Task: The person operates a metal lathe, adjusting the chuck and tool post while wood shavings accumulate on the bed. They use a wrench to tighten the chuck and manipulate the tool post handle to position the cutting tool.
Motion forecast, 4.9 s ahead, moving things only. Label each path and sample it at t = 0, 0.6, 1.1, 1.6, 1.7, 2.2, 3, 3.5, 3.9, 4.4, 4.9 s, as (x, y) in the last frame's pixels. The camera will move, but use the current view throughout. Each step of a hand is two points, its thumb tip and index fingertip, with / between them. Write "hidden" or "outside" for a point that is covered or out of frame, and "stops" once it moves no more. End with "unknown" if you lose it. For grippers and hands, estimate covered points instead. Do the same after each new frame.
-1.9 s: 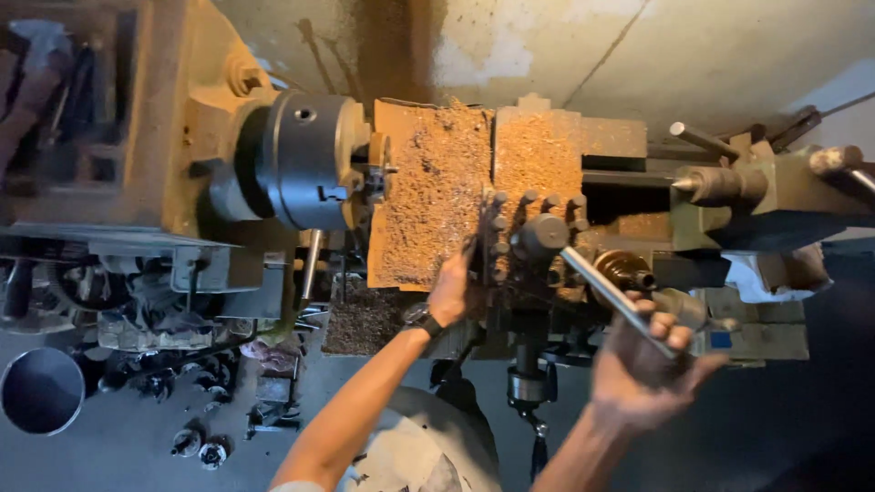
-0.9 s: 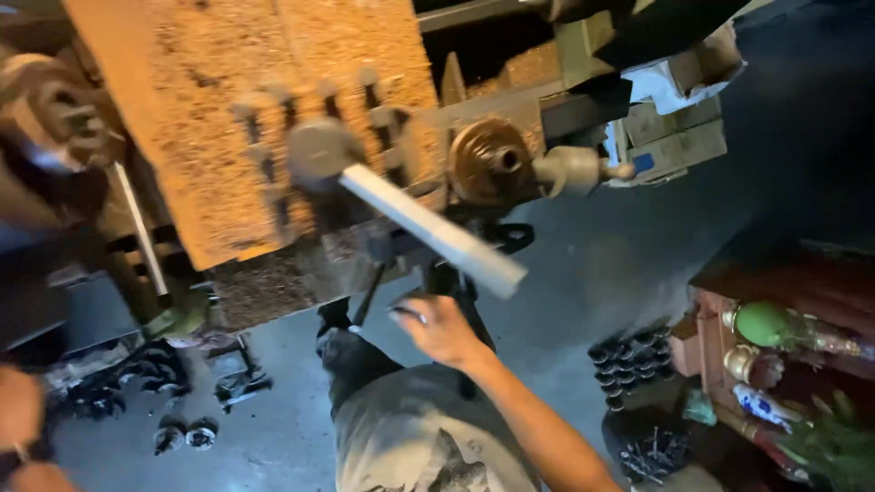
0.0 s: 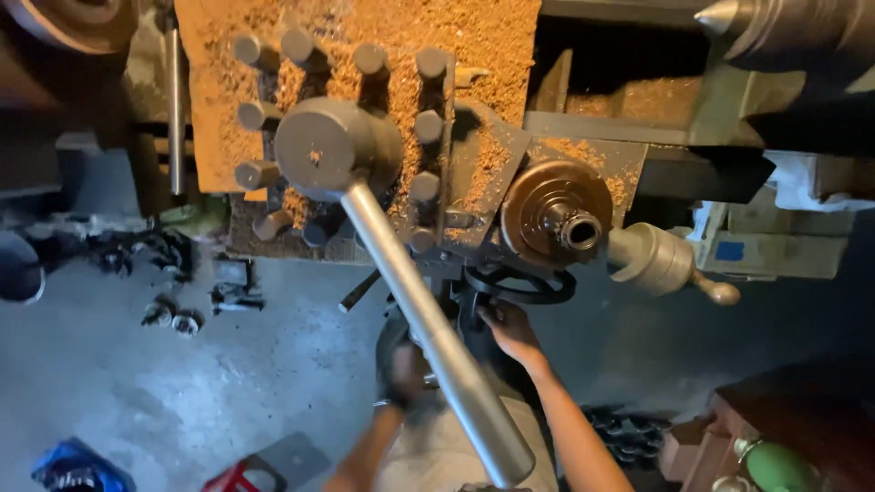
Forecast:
silver cross-slide crank with black grip: (427, 376) (422, 372) (429, 388) (430, 368) (412, 385) (416, 376) (401, 360) (386, 372) (361, 379) (351, 376) (348, 376)
black carriage handwheel: (520, 283) (519, 296) (534, 305) (537, 293) (537, 298) (522, 310) (517, 300) (508, 303) (490, 315) (480, 317) (464, 329)
left hand: (433, 400)/(439, 393) (484, 375)/(479, 368) (468, 367)/(459, 357) (429, 336)/(427, 333) (416, 342)/(418, 334) (453, 362)/(450, 360) (452, 368)/(449, 358) (406, 370)/(405, 371) (377, 391)/(371, 393) (363, 384)/(353, 378) (392, 377)/(383, 373)
right hand: (483, 315)/(490, 313) (499, 317)/(496, 311) (525, 314)/(516, 306) (525, 298)/(515, 289) (524, 293)/(514, 286) (509, 284)/(501, 280) (473, 309)/(473, 301) (492, 323)/(496, 319) (495, 301)/(498, 309) (481, 321)/(484, 319) (468, 328)/(474, 326)

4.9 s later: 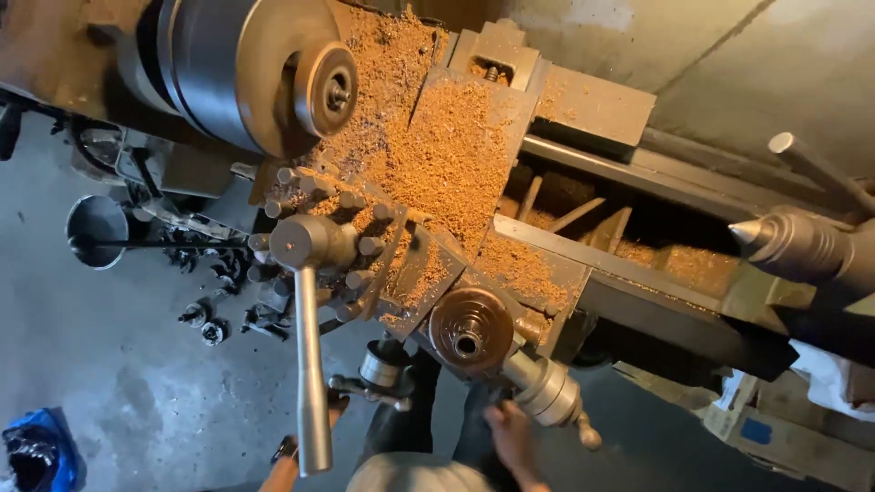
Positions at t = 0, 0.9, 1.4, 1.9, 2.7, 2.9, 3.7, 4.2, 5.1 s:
silver cross-slide crank with black grip: (369, 394) (383, 375) stops
black carriage handwheel: (481, 383) (475, 338) (481, 336) (481, 338) (475, 347) (474, 342) (483, 359) (473, 351) (476, 342)
left hand: (399, 419)/(392, 413) (383, 380)/(359, 368) (420, 388)/(381, 367) (389, 375)/(388, 383) (382, 373)/(390, 386) (373, 370)/(389, 386) (491, 395)/(477, 377) (398, 369)/(355, 354) (494, 340)/(453, 329)
right hand: (482, 400)/(488, 402) (511, 340)/(502, 344) (516, 337)/(509, 335) (514, 342)/(530, 346) (518, 352)/(514, 348) (518, 345)/(513, 340) (515, 361)/(516, 342) (504, 370)/(517, 338) (492, 363)/(501, 358)

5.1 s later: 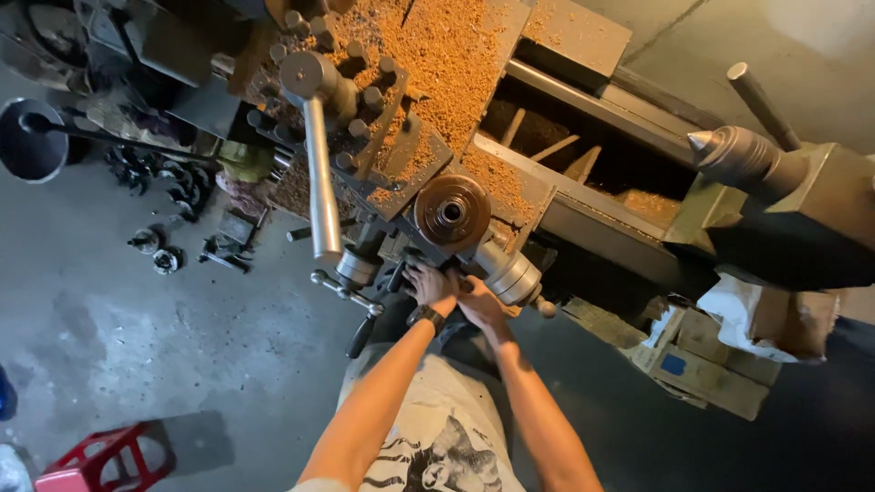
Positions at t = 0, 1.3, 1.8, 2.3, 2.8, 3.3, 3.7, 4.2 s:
left hand: (455, 269)/(416, 260) (421, 263)/(418, 270) (451, 276)/(409, 266) (413, 256)/(417, 264) (388, 301)/(361, 271) (379, 292)/(320, 273) (405, 297)/(383, 262) (425, 283)/(423, 268)
right hand: (452, 288)/(460, 287) (457, 295)/(470, 285) (446, 289)/(452, 282) (467, 301)/(485, 267) (430, 284)/(438, 295) (409, 272)/(437, 277) (459, 278)/(461, 280) (473, 275)/(466, 277)

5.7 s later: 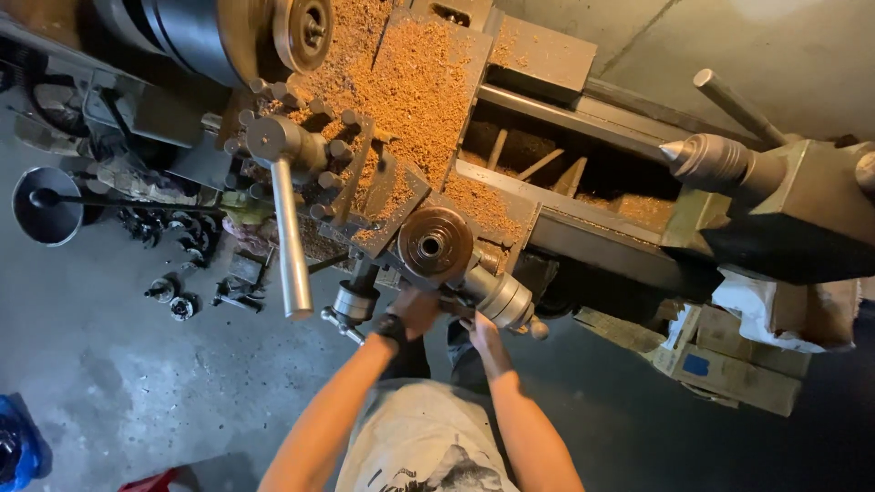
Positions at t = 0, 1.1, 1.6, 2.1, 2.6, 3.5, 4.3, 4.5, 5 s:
black carriage handwheel: (444, 305) (445, 304) (434, 301) (440, 291) (435, 294) (437, 296) (439, 300) (431, 290) (425, 292)
left hand: (445, 308)/(441, 303) (390, 333)/(334, 310) (366, 334)/(343, 323) (449, 293)/(423, 288) (417, 286)/(410, 285) (429, 285)/(413, 283) (415, 278)/(417, 286) (417, 298)/(408, 286) (360, 324)/(337, 314)
right hand: (474, 302)/(469, 300) (483, 300)/(479, 297) (464, 313)/(475, 285) (450, 310)/(463, 297) (457, 303)/(467, 286) (455, 302)/(463, 294) (469, 295)/(463, 295) (437, 305)/(451, 314) (400, 304)/(429, 296)

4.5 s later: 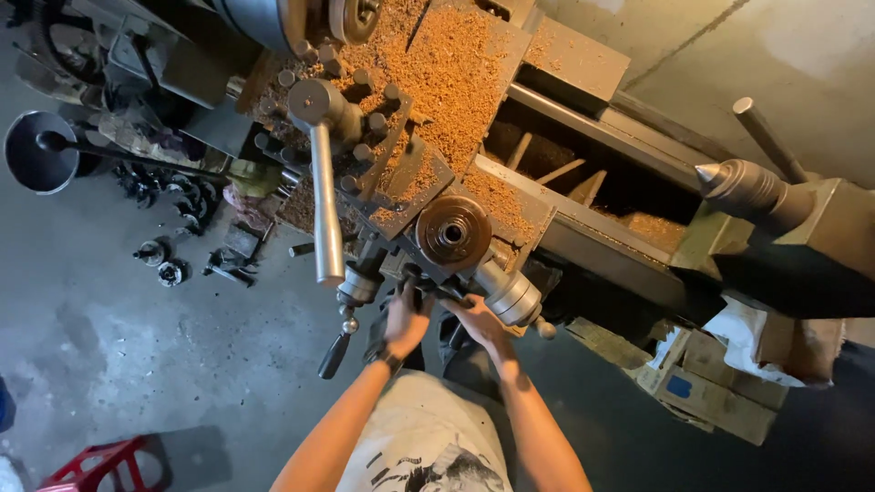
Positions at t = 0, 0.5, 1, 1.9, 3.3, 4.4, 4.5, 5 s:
silver cross-slide crank with black grip: (349, 318) (341, 311) (330, 319) (334, 322) (334, 322) (334, 307) stops
left hand: (424, 295)/(417, 281) (366, 315)/(343, 303) (382, 305)/(374, 287) (455, 307)/(452, 294) (422, 308)/(424, 305) (368, 319)/(348, 288) (361, 314)/(329, 284) (352, 312)/(341, 291)
right hand: (443, 303)/(455, 314) (406, 299)/(435, 294) (457, 293)/(460, 297) (475, 298)/(471, 294) (476, 304)/(468, 303) (481, 301)/(470, 296) (480, 302)/(470, 298) (465, 314)/(478, 300)

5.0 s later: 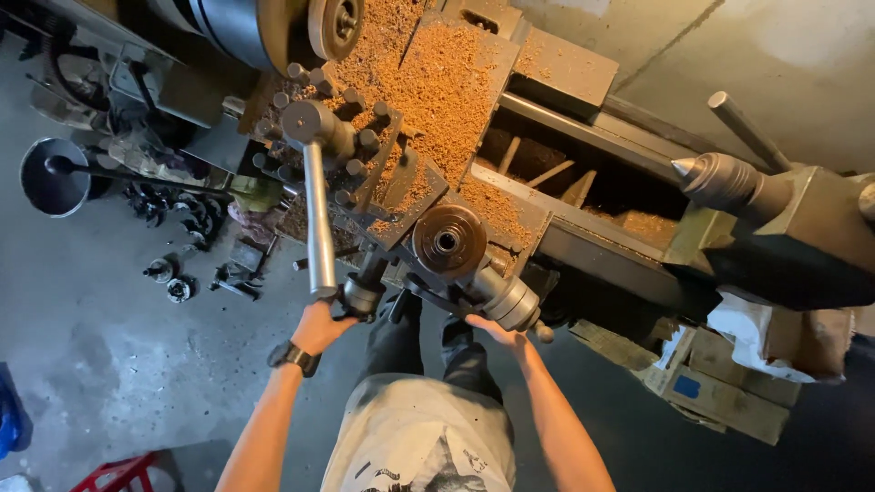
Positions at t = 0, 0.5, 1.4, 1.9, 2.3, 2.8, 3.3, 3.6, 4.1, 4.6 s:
left hand: (356, 320)/(346, 299) (463, 299)/(416, 287) (442, 295)/(404, 281) (421, 285)/(414, 285) (436, 290)/(405, 281) (413, 279)/(413, 279) (345, 317)/(321, 305) (339, 320)/(331, 304) (423, 317)/(419, 292) (452, 312)/(440, 296)
right hand: (469, 318)/(482, 303) (455, 306)/(461, 303) (449, 319)/(461, 307) (456, 313)/(468, 299) (452, 317)/(462, 307) (462, 315)/(478, 294) (414, 301)/(449, 303) (459, 298)/(459, 306) (473, 306)/(466, 309) (472, 296)/(461, 297)

